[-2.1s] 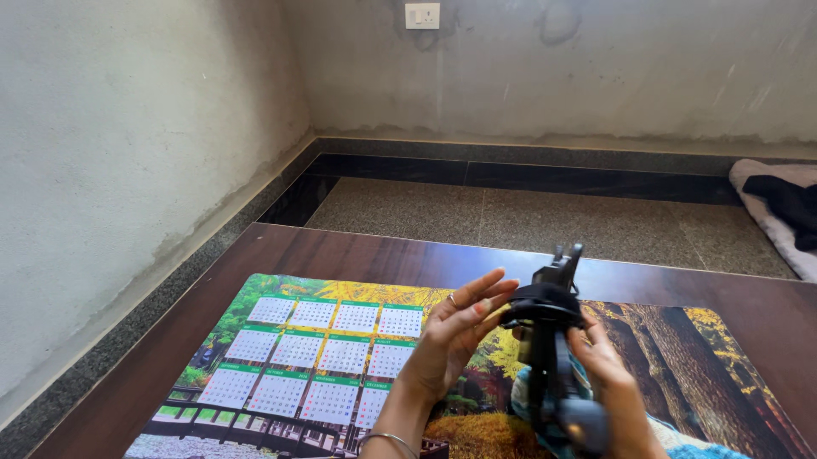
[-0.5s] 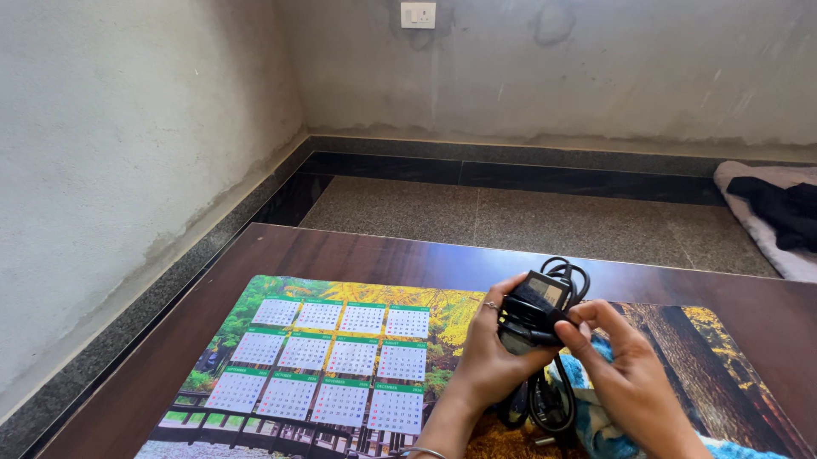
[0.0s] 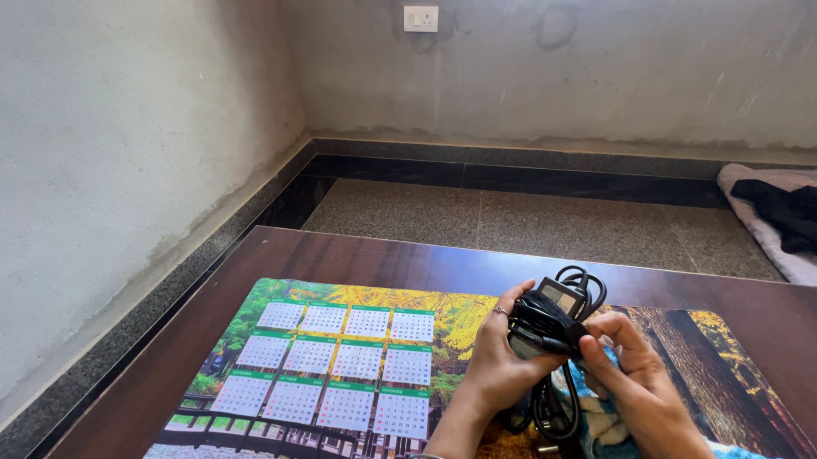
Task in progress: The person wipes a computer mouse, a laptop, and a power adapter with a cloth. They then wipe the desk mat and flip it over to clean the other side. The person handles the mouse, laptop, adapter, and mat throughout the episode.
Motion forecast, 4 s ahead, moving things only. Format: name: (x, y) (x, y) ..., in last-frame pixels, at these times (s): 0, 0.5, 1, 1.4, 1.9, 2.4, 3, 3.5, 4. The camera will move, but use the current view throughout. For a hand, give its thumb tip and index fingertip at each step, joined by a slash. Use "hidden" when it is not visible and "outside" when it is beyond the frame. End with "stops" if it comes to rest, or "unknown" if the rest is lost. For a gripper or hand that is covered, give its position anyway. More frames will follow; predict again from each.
black power adapter with bundled cable: (549, 342) (516, 330) (496, 316) (493, 326) (537, 329) (542, 335) (541, 330) (539, 338) (528, 342)
blue and white striped cloth: (606, 418) (597, 410) (613, 424) (589, 424) (601, 411) (612, 374) (629, 368) (624, 373) (623, 384)
left hand: (569, 357)/(534, 281) (522, 322)/(494, 280) (479, 295)/(504, 298) (503, 304)/(485, 272) (556, 342)/(517, 266) (561, 353)/(532, 276) (553, 359)/(513, 274) (542, 362)/(514, 273) (538, 359)/(511, 271)
right hand: (588, 343)/(582, 349) (619, 318)/(612, 333) (576, 339)/(576, 356) (566, 349)/(566, 363) (585, 340)/(575, 344) (546, 292)/(556, 287) (537, 293)/(558, 303) (543, 304)/(561, 305) (533, 307)/(562, 308)

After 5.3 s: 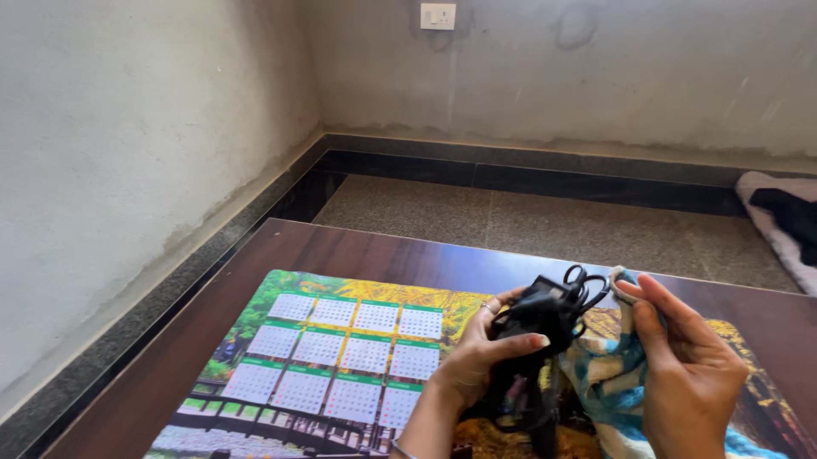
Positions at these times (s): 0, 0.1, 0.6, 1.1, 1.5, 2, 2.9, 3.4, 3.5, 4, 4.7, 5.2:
black power adapter with bundled cable: (534, 339) (531, 350) (550, 369) (540, 365) (540, 375) (548, 388) (579, 379) outside outside outside outside outside
blue and white striped cloth: (615, 382) (616, 380) (628, 416) (618, 413) (623, 430) (635, 426) (682, 432) outside outside outside outside outside
left hand: (542, 344)/(530, 290) (540, 352)/(535, 306) (558, 371)/(555, 318) (546, 352)/(548, 321) (550, 358)/(548, 333) (548, 371)/(552, 340) (566, 351)/(552, 314) (722, 403)/(675, 372) (782, 412)/(710, 371) outside outside/(786, 414) (739, 429)/(688, 376)
right hand: (639, 305)/(644, 276) (637, 305)/(639, 278) (621, 310)/(624, 294) (605, 310)/(607, 300) (616, 311)/(622, 311) (632, 306)/(605, 302) (728, 320)/(688, 349) outside outside outside outside outside

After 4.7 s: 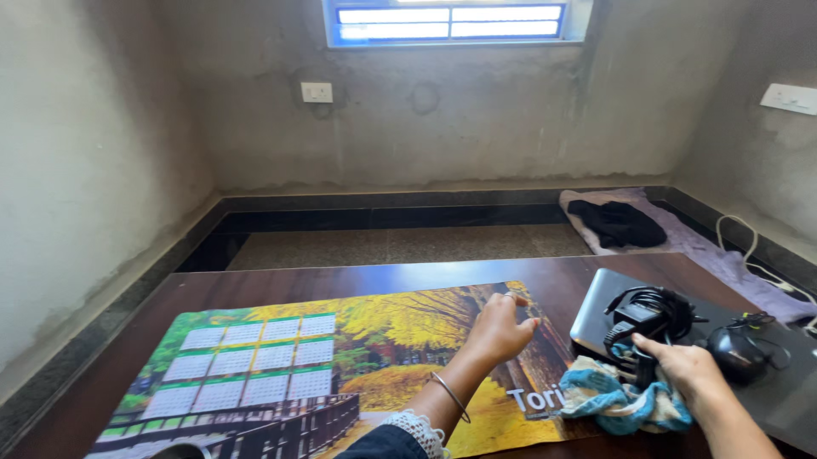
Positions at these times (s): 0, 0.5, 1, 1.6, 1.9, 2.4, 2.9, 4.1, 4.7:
black power adapter with bundled cable: (646, 319) (620, 320) stops
blue and white striped cloth: (619, 398) (578, 398) outside (452, 408) (452, 367) (442, 364) (395, 377) (503, 347) (504, 395)
left hand: (535, 320)/(520, 304) (480, 310)/(463, 293) (390, 327)/(376, 317) (361, 335)/(348, 314) (353, 323)/(343, 309) (336, 309)/(326, 301) (327, 302)/(316, 296) (324, 299)/(317, 300) (328, 303)/(320, 303)
right hand: (635, 336)/(646, 361) (586, 357)/(603, 342) (474, 360)/(475, 348) (430, 381)/(440, 344) (441, 359)/(446, 320) (426, 383)/(420, 337) (347, 378)/(337, 344) (473, 325)/(483, 293) (458, 354)/(459, 317)

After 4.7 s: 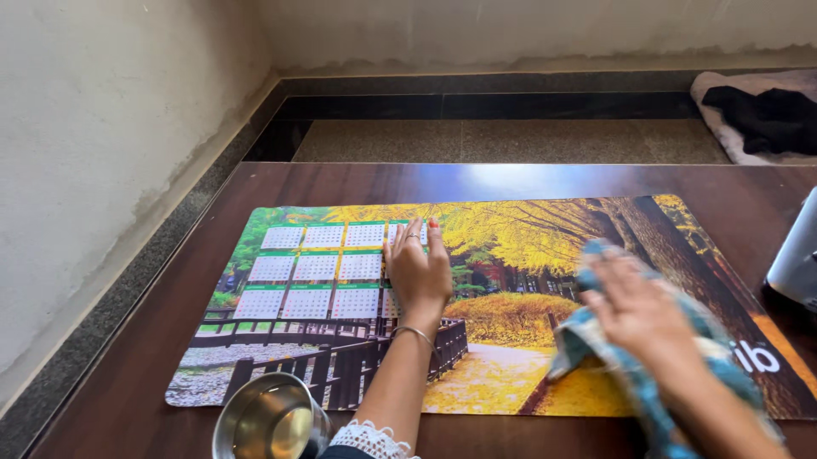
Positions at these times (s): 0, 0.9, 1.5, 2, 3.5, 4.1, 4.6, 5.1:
blue and white striped cloth: (651, 351) (708, 358) (663, 328) (536, 312) (519, 344) (473, 264) (486, 343) (544, 349)
left hand: (432, 221)/(418, 219) (450, 229)/(422, 224) (447, 223)/(424, 222) (441, 218)/(423, 218) (413, 252)/(414, 237) (368, 245)/(375, 220) (373, 252)/(393, 237) (445, 332)/(452, 288)
right hand: (588, 294)/(591, 249) (653, 316)/(690, 281) (615, 311)/(622, 265) (469, 281)/(468, 240) (434, 326)/(421, 293) (400, 227)/(402, 195) (411, 385)/(395, 350) (475, 312)/(467, 267)

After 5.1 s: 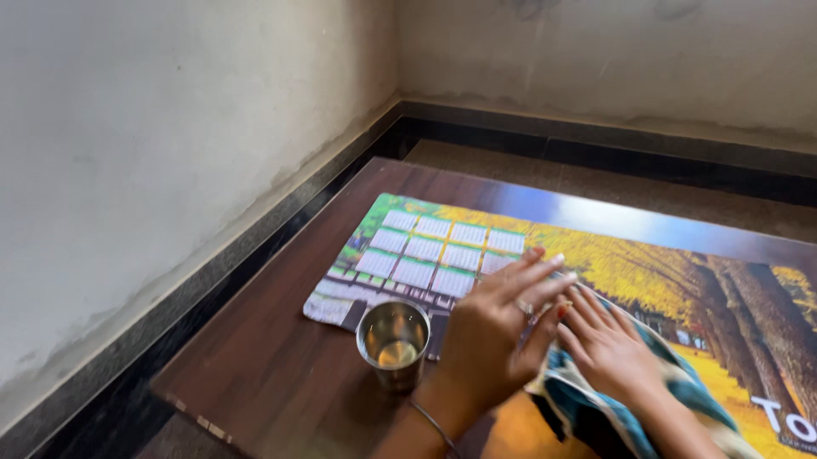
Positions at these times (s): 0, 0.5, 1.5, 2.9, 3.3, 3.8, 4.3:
blue and white striped cloth: (625, 382) (572, 380) (517, 363) (442, 376) (542, 360) (439, 321) (470, 266)
steel tumbler: (394, 346) (405, 346) (282, 301) (253, 313) stops
left hand: (562, 305)/(571, 275) (423, 414)/(418, 291) (306, 317)/(245, 234) (351, 280)/(364, 260) (385, 253)/(387, 236) (386, 250)/(373, 226) (357, 229)/(354, 217)
right hand: (560, 329)/(561, 286) (517, 314)/(515, 278) (440, 316)/(437, 277) (385, 407)/(359, 373) (533, 370)/(519, 316) (398, 285)/(396, 253) (414, 226)/(423, 201)

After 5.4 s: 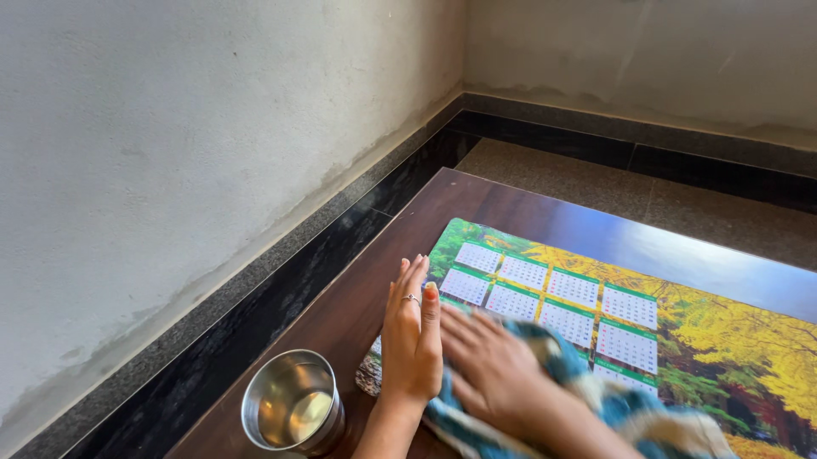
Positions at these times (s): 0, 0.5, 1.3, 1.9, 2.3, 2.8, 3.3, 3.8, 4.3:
blue and white striped cloth: (555, 395) (660, 367) outside outside (789, 426) outside outside outside outside
left hand: (429, 288)/(423, 258) (453, 296)/(446, 275) (446, 296)/(446, 277) (464, 308)/(452, 287) (470, 312)/(451, 289) (473, 305)/(452, 284) (474, 315)/(455, 294) (484, 312)/(463, 291) (449, 297)/(449, 275)
right hand: (443, 371)/(435, 316) (583, 298)/(603, 256) (714, 434)/(737, 362) (509, 390)/(524, 329) (755, 321)/(773, 291) outside outside outside (660, 364)/(671, 313)

